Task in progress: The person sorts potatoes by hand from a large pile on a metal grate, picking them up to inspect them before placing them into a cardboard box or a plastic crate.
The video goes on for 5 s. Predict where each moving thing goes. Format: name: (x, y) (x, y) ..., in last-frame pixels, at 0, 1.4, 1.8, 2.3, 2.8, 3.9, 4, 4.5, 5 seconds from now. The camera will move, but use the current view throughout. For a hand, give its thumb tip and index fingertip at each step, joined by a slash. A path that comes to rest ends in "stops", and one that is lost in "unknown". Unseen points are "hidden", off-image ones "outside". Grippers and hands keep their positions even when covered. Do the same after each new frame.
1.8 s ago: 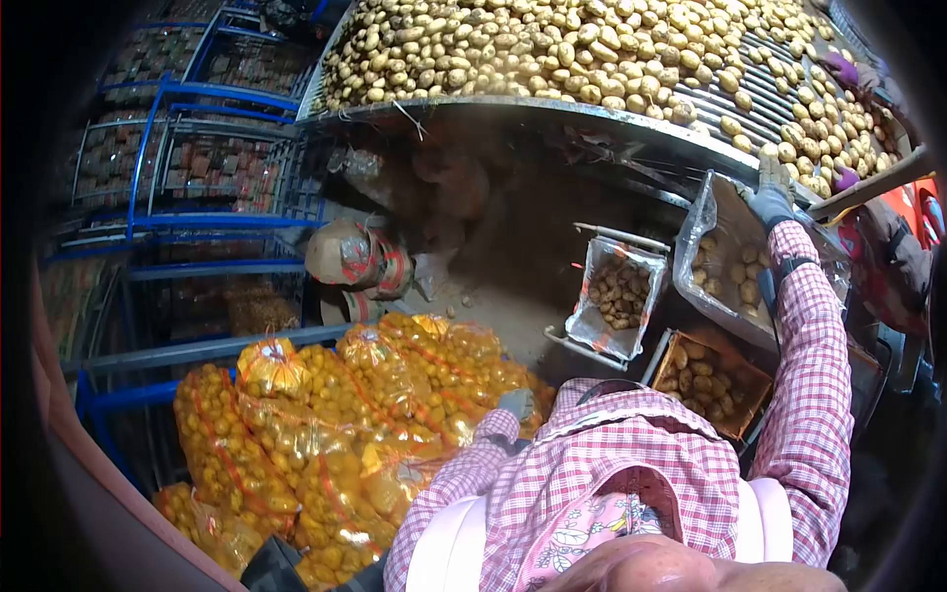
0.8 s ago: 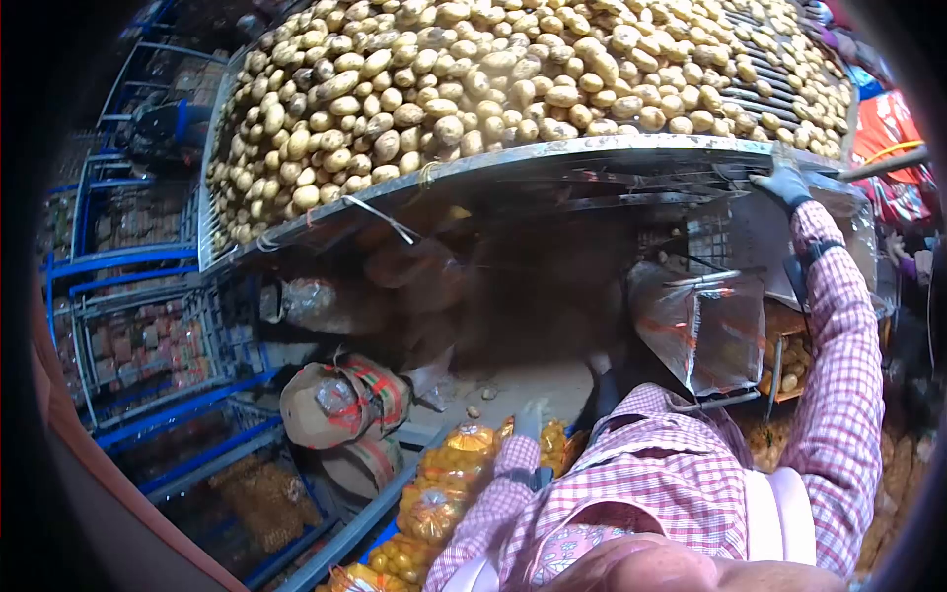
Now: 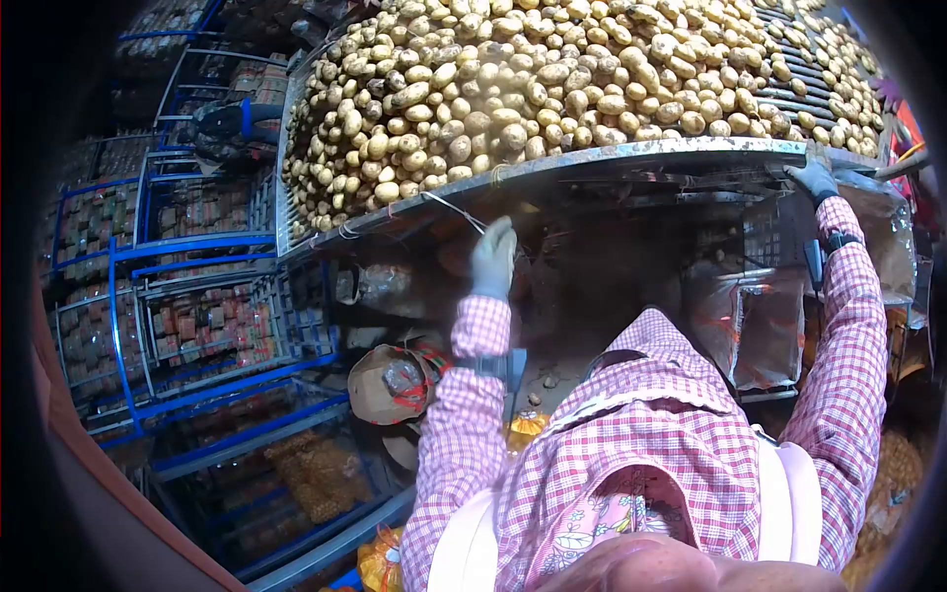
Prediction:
dirt-speckled potato: hidden hidden hidden (532, 54) (547, 50) (549, 81) (561, 68) (566, 58) (590, 77)
left hand: (510, 232)/(506, 220) (512, 56)/(520, 64) (525, 52)/(539, 58) (537, 43)/(537, 52) (533, 24)/(547, 46) (542, 67)/(554, 70) (543, 54)/(554, 62) (560, 67)/(568, 44) outside
right hand: (788, 169)/(809, 137) (509, 40)/(514, 51) (517, 40)/(530, 49) (543, 29)/(532, 37) (554, 28)/(546, 42) (545, 43)/(539, 60) (568, 41)/(554, 57) (574, 36)/(565, 47) (591, 53)/(579, 54)

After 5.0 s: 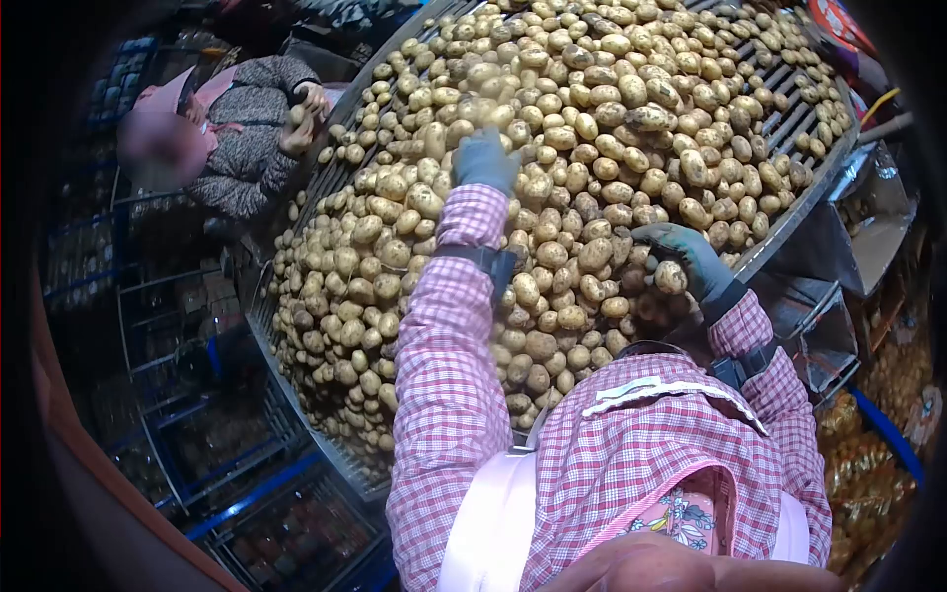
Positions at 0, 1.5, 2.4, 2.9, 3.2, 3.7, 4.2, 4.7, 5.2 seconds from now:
dirt-speckled potato: (670, 277) hidden (717, 122) (842, 205) hidden hidden hidden hidden hidden
yellow potato: hidden hidden (695, 94) (842, 168) hidden hidden hidden hidden hidden
round pale potato: hidden hidden hidden hidden hidden (628, 104) (558, 112) (718, 149) (818, 200)
left hand: (509, 149)/(491, 139) (636, 105)/(620, 104) (620, 107)/(611, 82) (698, 134)/(689, 124) (638, 62)/(622, 54) (613, 88)/(623, 85) (557, 79)/(559, 77) (621, 44)/(618, 51) (762, 112)/(763, 118)
right hand: (655, 238)/(638, 241) (748, 104)/(732, 103) (705, 90)/(688, 96) (849, 167)/(836, 155) (891, 186)/(891, 175) (693, 43)/(688, 42) (673, 62)/(672, 54) (703, 46)/(696, 36) (757, 154)/(739, 143)

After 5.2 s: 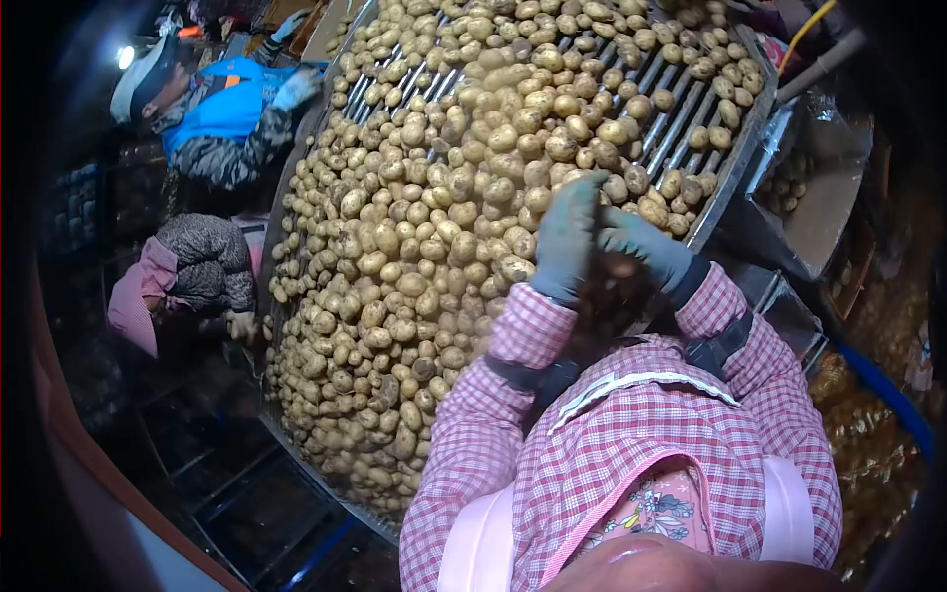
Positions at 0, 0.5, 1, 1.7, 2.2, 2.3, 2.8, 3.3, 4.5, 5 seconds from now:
round pale potato: (718, 217) (809, 220) hidden hidden hidden hidden hidden hidden hidden hidden
oval tan potato: hidden hidden hidden (594, 207) (599, 205) (624, 197) hidden hidden hidden hidden
oval yellow potato: hidden hidden hidden hidden hidden hidden hidden (521, 193) (502, 251) (515, 277)
left hand: (586, 189)/(602, 180) (603, 273)/(612, 232) (424, 266)/(426, 246) (554, 213)/(549, 193) (592, 251)/(585, 232) (583, 244)/(577, 224) (532, 329)/(495, 297) (572, 215)/(528, 177) (412, 229)/(400, 226) (460, 240)/(444, 222)
right hand: (594, 236)/(578, 222) (808, 184)/(799, 181) (674, 164)/(668, 139) (616, 216)/(596, 178) (599, 207)/(590, 189) (634, 194)/(618, 180) (815, 195)/(815, 180) (577, 252)/(569, 249) (491, 225)/(484, 236) (484, 233)/(477, 244)

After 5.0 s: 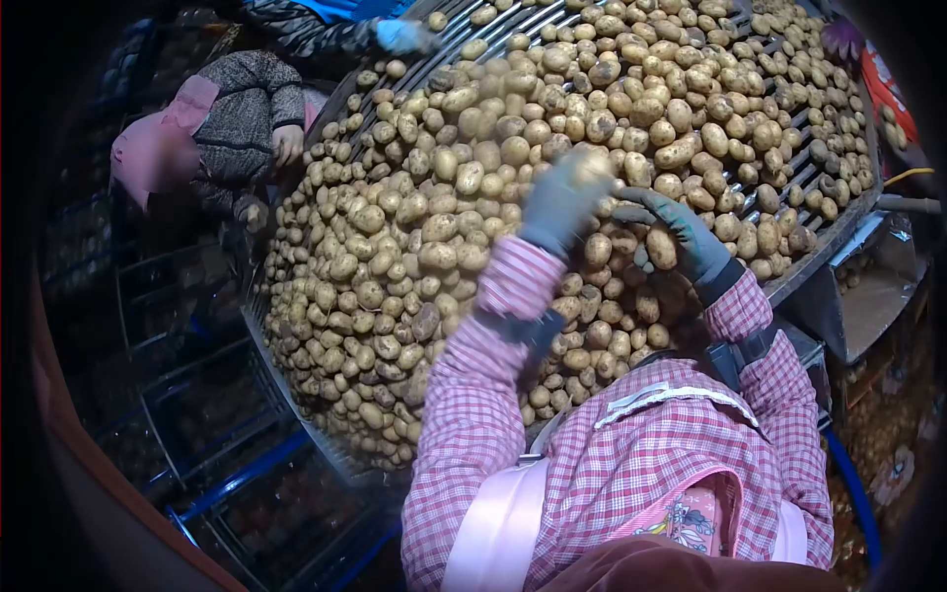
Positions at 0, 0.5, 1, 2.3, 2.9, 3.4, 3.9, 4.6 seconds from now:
oval yellow potato: (661, 249) (871, 293) hidden hidden hidden hidden hidden hidden
yellow potato: (592, 167) (870, 264) hidden hidden hidden hidden hidden hidden
oval yellow potato: hidden hidden hidden (670, 253) (870, 294) hidden hidden hidden
oval pale potato: hidden hidden hidden (538, 147) (875, 265) hidden hidden hidden
left hand: (615, 184)/(591, 157) (499, 159)/(477, 146) (544, 172)/(525, 160) (530, 124)/(550, 126) (461, 224)/(434, 211) (517, 178)/(499, 156) (531, 164)/(507, 140) (545, 132)/(544, 123)
right hand: (652, 189)/(629, 196) (881, 265)/(871, 251) (732, 199)/(719, 186) (657, 213)/(627, 203) (886, 257)/(886, 238) (685, 182)/(665, 168) (634, 240)/(621, 240) (664, 265)/(644, 257)

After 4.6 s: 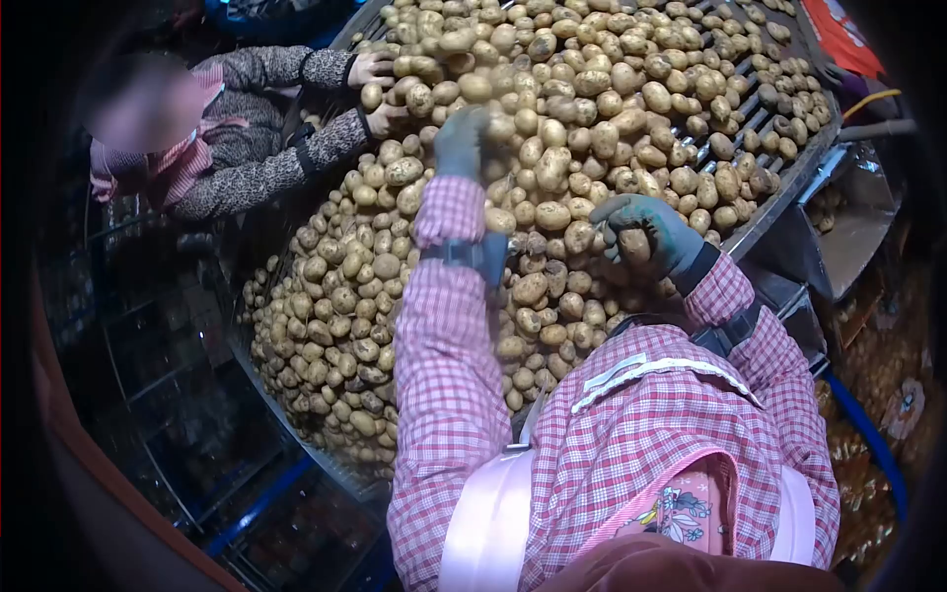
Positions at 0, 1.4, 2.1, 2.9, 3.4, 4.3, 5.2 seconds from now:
long blemished potato: hidden hidden hidden (539, 293) (539, 293) (584, 157) (599, 261)
left hand: (485, 115)/(484, 108) (491, 243)/(469, 219) (612, 158)/(544, 122) (540, 335)/(492, 305) (563, 219)/(517, 172) (587, 180)/(562, 154) (598, 239)/(610, 229)
right hand: (618, 220)/(598, 217) (873, 305)/(864, 300) (724, 268)/(698, 256) (574, 340)/(549, 313) (588, 219)/(572, 205) (641, 166)/(623, 174) (612, 240)/(587, 230)

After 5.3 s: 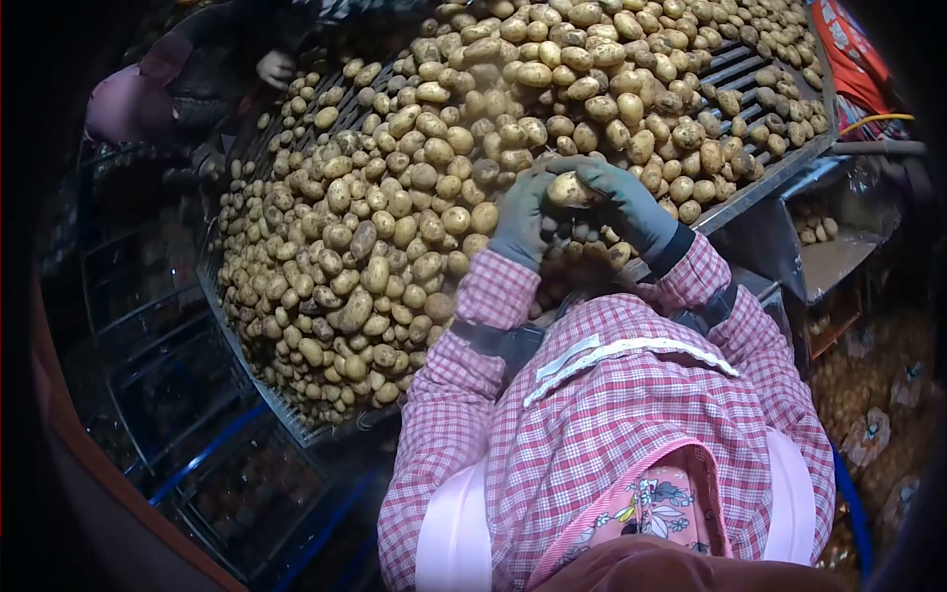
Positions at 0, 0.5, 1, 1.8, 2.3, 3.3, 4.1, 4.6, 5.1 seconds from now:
long blemished potato: (573, 189) (606, 207) hidden hidden hidden hidden hidden hidden hidden
oval tan potato: hidden hidden hidden hidden hidden (564, 183) (557, 205) (665, 241) (815, 323)
spotted pale potato: hidden hidden hidden hidden hidden hidden (432, 147) (632, 238) (805, 306)
left hand: (553, 173)/(575, 167) (589, 224)/(583, 205) (570, 165)/(543, 133) (459, 174)/(440, 172) (408, 117)/(394, 103) (441, 148)/(410, 137) (412, 148)/(423, 141) (593, 238)/(604, 218) (596, 246)/(603, 229)
right hand: (585, 169)/(557, 167) (610, 189)/(596, 211) (634, 157)/(614, 150) (600, 153)/(581, 159) (609, 154)/(589, 156) (549, 175)/(530, 181) (559, 162)/(519, 170) (677, 208)/(629, 209) (837, 315)/(827, 298)

